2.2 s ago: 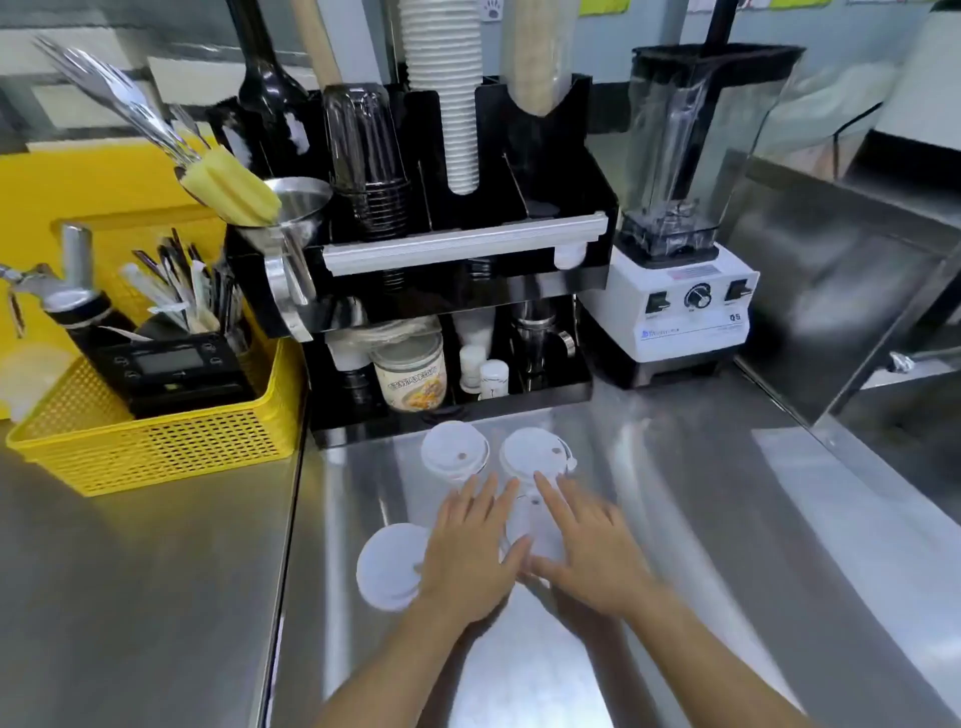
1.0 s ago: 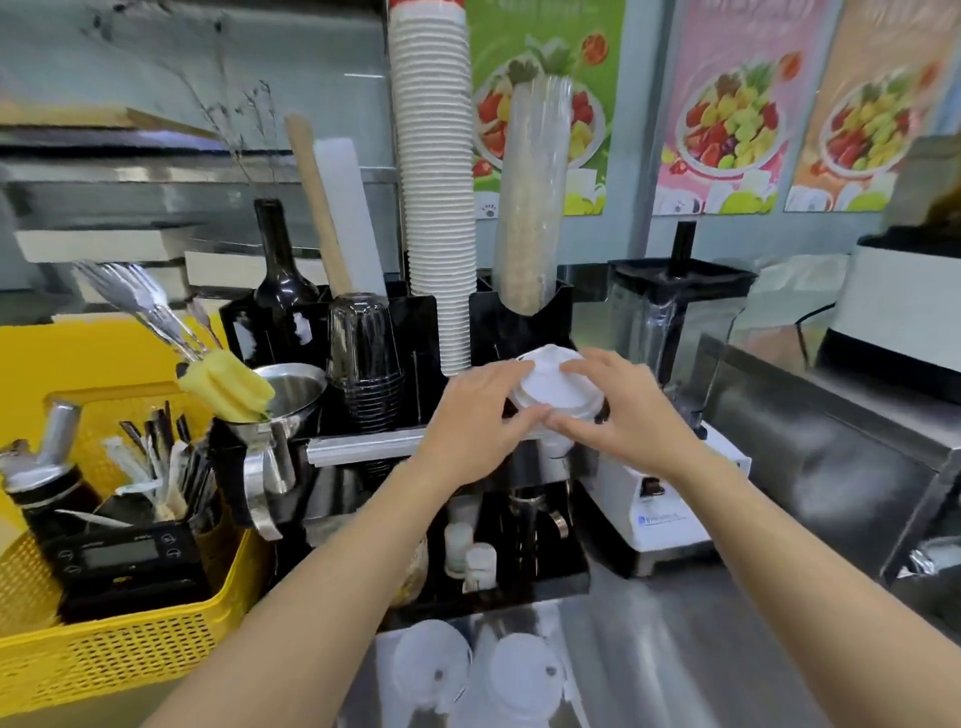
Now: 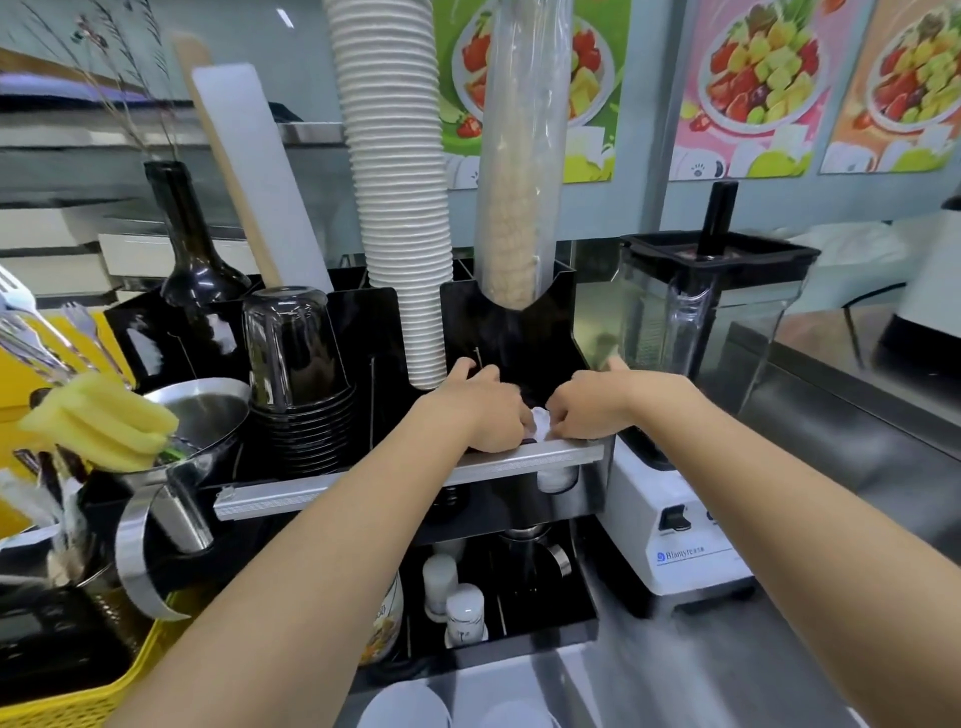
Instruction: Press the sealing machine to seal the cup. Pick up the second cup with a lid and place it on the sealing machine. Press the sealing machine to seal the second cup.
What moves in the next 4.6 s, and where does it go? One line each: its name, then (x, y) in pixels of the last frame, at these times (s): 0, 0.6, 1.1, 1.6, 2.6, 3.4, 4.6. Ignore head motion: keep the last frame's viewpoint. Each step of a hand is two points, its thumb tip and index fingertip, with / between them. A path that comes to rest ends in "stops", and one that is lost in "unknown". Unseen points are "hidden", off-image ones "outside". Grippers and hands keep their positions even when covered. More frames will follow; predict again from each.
white plastic cup lid: (518, 718) (518, 718) (518, 718) outside (544, 374) (544, 422) (543, 421)
left hand: (522, 413)/(536, 429) (527, 437)/(512, 397) (504, 698)/(480, 616) outside/(491, 712) (541, 419)/(525, 352) (533, 419)/(520, 443) outside/(379, 675)
right hand: (546, 425)/(566, 436) (551, 434)/(557, 375) (493, 696)/(515, 590) outside/(518, 704) (551, 409)/(562, 347) (548, 418)/(558, 444) outside/(413, 636)

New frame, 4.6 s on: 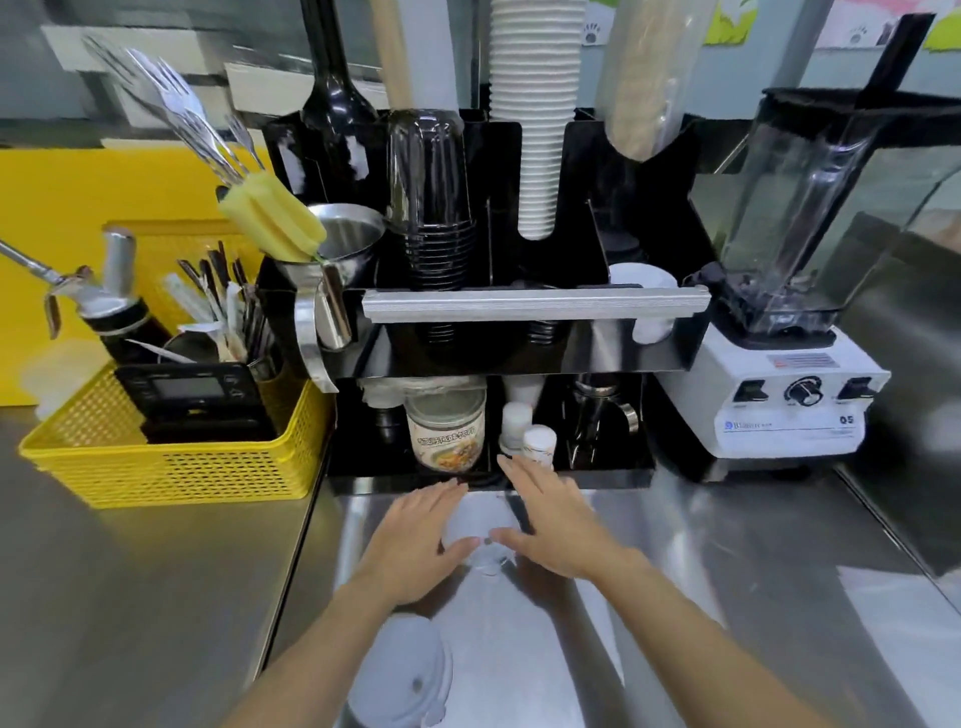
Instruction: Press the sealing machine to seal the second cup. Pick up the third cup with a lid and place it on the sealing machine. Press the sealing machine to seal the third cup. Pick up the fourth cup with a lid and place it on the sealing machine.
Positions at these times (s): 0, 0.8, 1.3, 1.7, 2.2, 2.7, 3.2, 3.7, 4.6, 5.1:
white plastic cup lid: (482, 528) (497, 480) (644, 271) (681, 213) (643, 271) stops
white plastic cup lid: (399, 669) (399, 669) (399, 669) (399, 669) (399, 669) (399, 669) (399, 669) (389, 679) (561, 434) (693, 202)
left hand: (484, 538)/(468, 475) (490, 505)/(471, 445) (634, 306)/(617, 255) (669, 234)/(651, 204) (638, 266)/(632, 273) (635, 279)/(641, 224) (446, 468)/(433, 393) (400, 701)/(381, 618) (560, 478)/(543, 393) (672, 235)/(673, 189)
right hand: (488, 525)/(498, 450) (488, 511)/(497, 441) (630, 313)/(650, 242) (670, 234)/(681, 188) (642, 275)/(652, 286) (648, 262)/(653, 226) (488, 465)/(498, 371) (399, 685)/(403, 606) (560, 478)/(574, 392) (690, 223)/(714, 142)

